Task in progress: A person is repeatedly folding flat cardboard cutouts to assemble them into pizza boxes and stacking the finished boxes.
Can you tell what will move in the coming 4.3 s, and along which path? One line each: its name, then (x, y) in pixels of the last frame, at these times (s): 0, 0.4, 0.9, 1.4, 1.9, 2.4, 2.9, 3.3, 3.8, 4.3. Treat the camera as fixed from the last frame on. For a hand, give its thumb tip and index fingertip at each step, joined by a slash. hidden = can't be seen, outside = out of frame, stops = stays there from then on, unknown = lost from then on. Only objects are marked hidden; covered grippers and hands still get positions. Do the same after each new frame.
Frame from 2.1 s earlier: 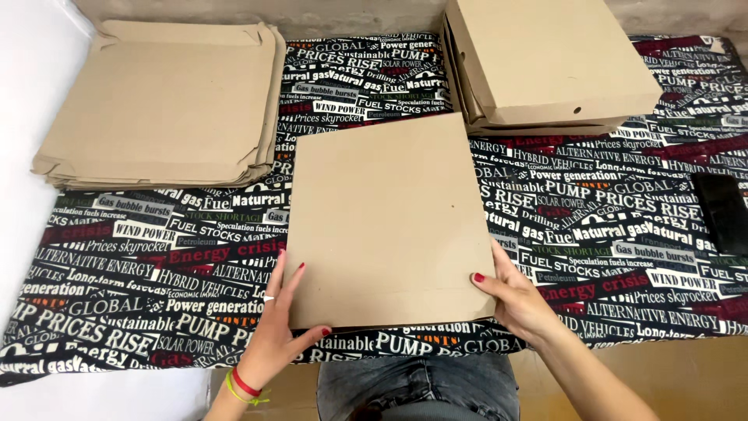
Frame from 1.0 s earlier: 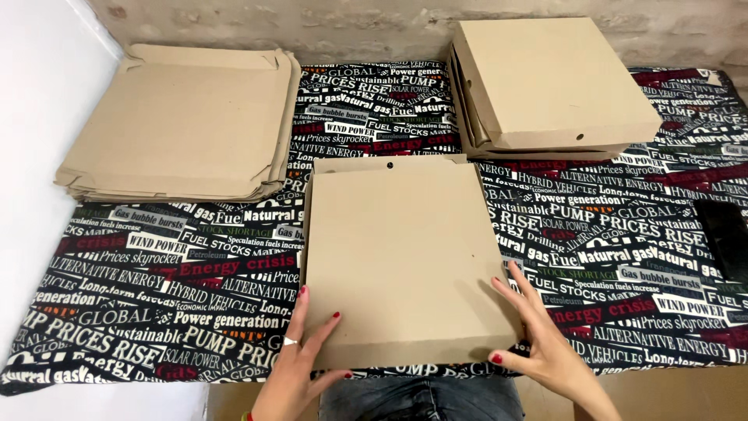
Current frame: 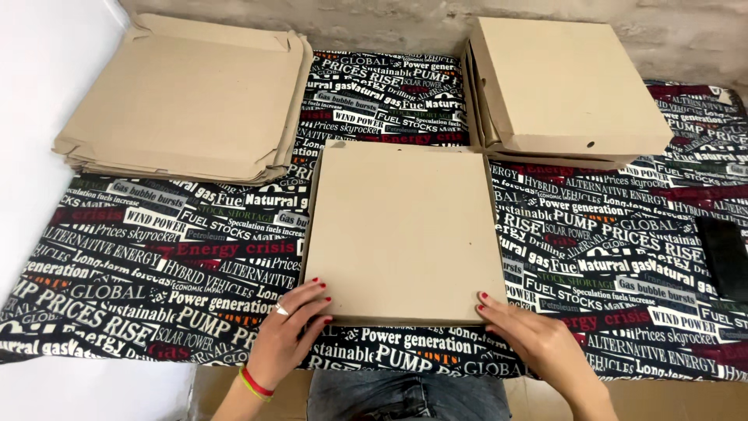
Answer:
cardboard pizza box: (403, 232) (407, 231) (414, 221) (450, 140) (448, 153) (438, 149) (440, 153) (434, 146) (457, 133) (576, 113)
left hand: (326, 316)/(329, 300) (318, 226)/(307, 207) (342, 169)/(322, 156) (338, 124)/(266, 47) (332, 129)/(316, 98) (333, 103)/(258, 43) (336, 101)/(299, 84) (346, 134)/(280, 82) (348, 164)/(323, 119) (420, 59)/(420, 39)
right hand: (491, 334)/(479, 308) (514, 220)/(513, 205) (480, 184)/(514, 139) (543, 155)/(646, 100) (576, 149)/(622, 98) (578, 126)/(664, 86) (600, 122)/(606, 69) (546, 156)/(576, 116) (518, 191)/(547, 142) outside/(731, 98)

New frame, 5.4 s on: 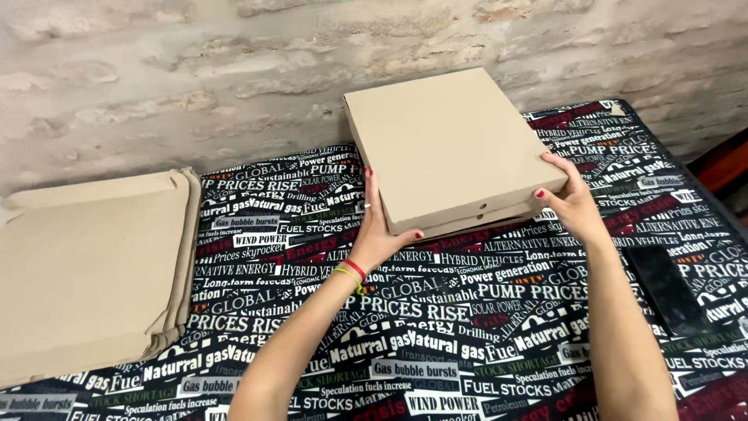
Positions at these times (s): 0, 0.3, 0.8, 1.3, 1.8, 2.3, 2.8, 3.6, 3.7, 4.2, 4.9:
cardboard pizza box: (450, 146) (445, 146) (414, 169) stops
cardboard box base cutout: (82, 275) (82, 275) (82, 275) (82, 275) (41, 269) (299, 388) outside outside outside outside outside
left hand: (425, 235)/(370, 171) (409, 212)/(363, 163) (300, 213)/(280, 185) (190, 263)/(169, 262) (127, 249)/(131, 254) outside (278, 345)/(263, 307) (268, 331)/(271, 331) (269, 330)/(272, 329) (272, 329)/(273, 327) (231, 328)/(243, 322)
right hand: (535, 192)/(545, 156) (522, 187)/(535, 157) (562, 264)/(584, 227) (478, 403)/(469, 372) (466, 406)/(456, 379) (455, 335)/(436, 309) (419, 301)/(415, 278) (397, 327)/(379, 288) (394, 327)/(383, 286) (411, 314)/(394, 285) (421, 309)/(412, 300)

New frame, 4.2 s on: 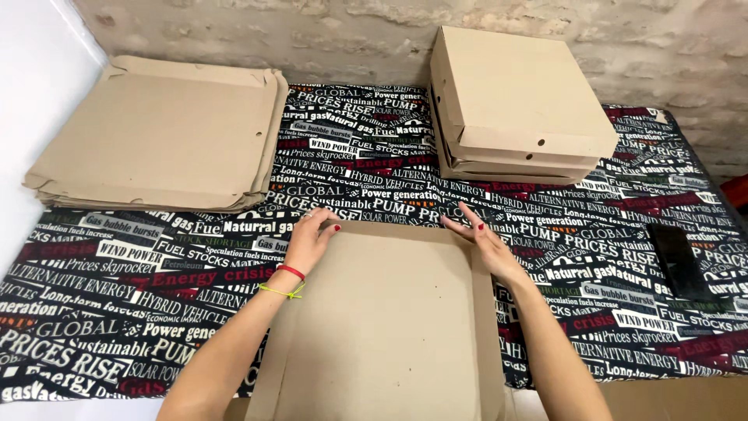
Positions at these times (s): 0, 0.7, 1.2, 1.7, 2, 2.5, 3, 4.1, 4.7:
cardboard box base cutout: (381, 322) (392, 318) (366, 303) (376, 287) (393, 297) (396, 296) (391, 300) (380, 320) (378, 321)
left hand: (338, 225)/(339, 223) (307, 212)/(312, 215) (331, 213)/(343, 204) (458, 265)/(466, 269) (445, 232)/(453, 221) (428, 209)/(432, 207) (319, 215)/(309, 201) (420, 219)/(420, 218) (427, 219)/(426, 216)
right hand: (483, 220)/(462, 204) (475, 234)/(468, 226) (479, 299)/(476, 297) (459, 226)/(459, 206) (459, 210)/(453, 204) (453, 205)/(445, 197) (450, 219)/(453, 201) (457, 219)/(458, 214) (450, 216)/(448, 213)

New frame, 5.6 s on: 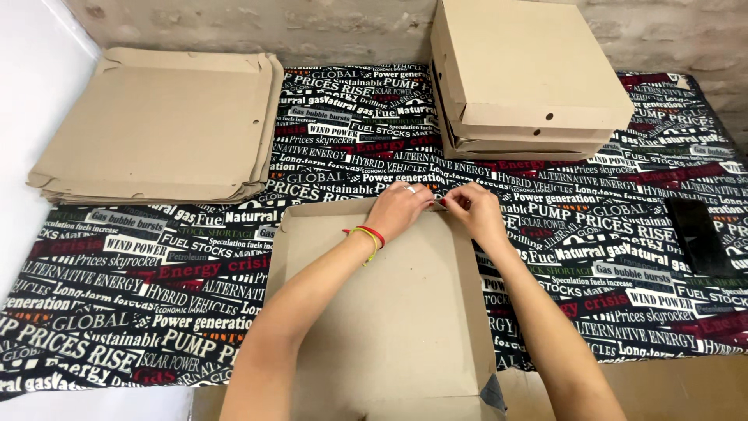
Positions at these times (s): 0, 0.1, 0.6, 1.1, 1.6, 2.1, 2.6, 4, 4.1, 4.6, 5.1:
cardboard box base cutout: (380, 306) (380, 306) (382, 300) (381, 299) (383, 303) (376, 314) (358, 286) (356, 115) (349, 115) (372, 105) (372, 105)
left hand: (432, 202)/(431, 199) (431, 201)/(429, 199) (431, 204)/(427, 202) (425, 200)/(426, 200) (423, 202)/(427, 197) (291, 316)/(269, 290) (279, 303)/(278, 301) (326, 174)/(314, 143) (302, 169)/(295, 142) (266, 158)/(241, 146) (233, 148)/(234, 151)
right hand: (447, 199)/(447, 199) (444, 201)/(444, 201) (438, 196)/(444, 196) (437, 195)/(442, 200) (437, 196)/(440, 199) (475, 346)/(477, 309) (483, 319)/(483, 286) (434, 166)/(435, 148) (435, 183)/(440, 156) (438, 228)/(438, 203) (440, 231)/(439, 208)

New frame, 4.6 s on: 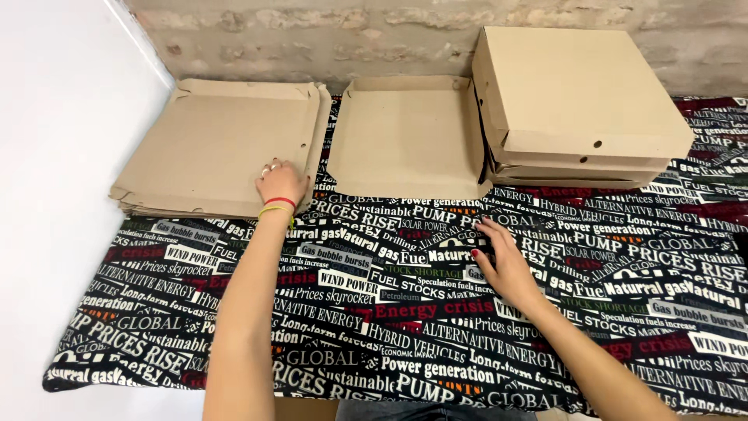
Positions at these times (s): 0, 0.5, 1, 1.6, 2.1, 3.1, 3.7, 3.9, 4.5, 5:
cardboard lid cutout with hole: (220, 145) (223, 147) (311, 196) (442, 339) (447, 339) (432, 338) (421, 285) (403, 261) (432, 322) (433, 335)
left hand: (309, 178)/(288, 167) (280, 168)/(281, 171) (298, 259)/(309, 242) (381, 313)/(381, 297) (360, 239)/(361, 234) (345, 223)/(351, 219) (328, 258)/(310, 243) (317, 281)/(302, 270) (433, 383)/(416, 388) (475, 225)/(477, 226)
right hand: (474, 252)/(475, 226) (476, 255)/(475, 232) (492, 242)/(484, 230) (516, 233)/(511, 226) (518, 230)/(517, 222) (516, 237)/(512, 232) (547, 252)/(527, 229) (549, 306)/(532, 262) (523, 240)/(511, 229) (505, 232)/(507, 226)

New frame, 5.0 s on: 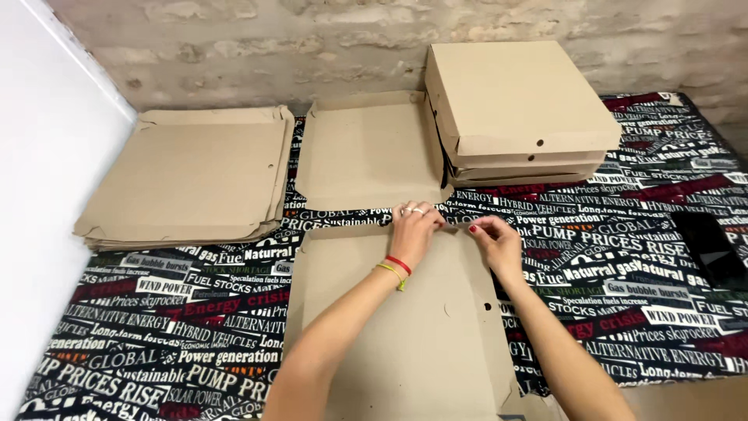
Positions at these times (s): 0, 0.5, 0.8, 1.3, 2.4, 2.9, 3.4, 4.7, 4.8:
cardboard lid cutout with hole: (400, 327) (396, 327) (395, 324) (395, 295) (390, 327) (390, 321) (471, 303) (635, 243) (618, 244)
left hand: (440, 225)/(442, 225) (442, 230)/(443, 231) (431, 225)/(432, 223) (331, 199)/(329, 201) (452, 234)/(447, 234) (448, 226)/(448, 225) (378, 179)/(374, 175) (424, 204)/(402, 187) (424, 204)/(407, 189)
right hand: (468, 229)/(469, 223) (455, 230)/(454, 227) (471, 225)/(466, 219) (506, 240)/(504, 225) (466, 236)/(463, 231) (464, 250)/(465, 239) (560, 288)/(561, 269) (658, 307)/(661, 302) (656, 307)/(662, 304)

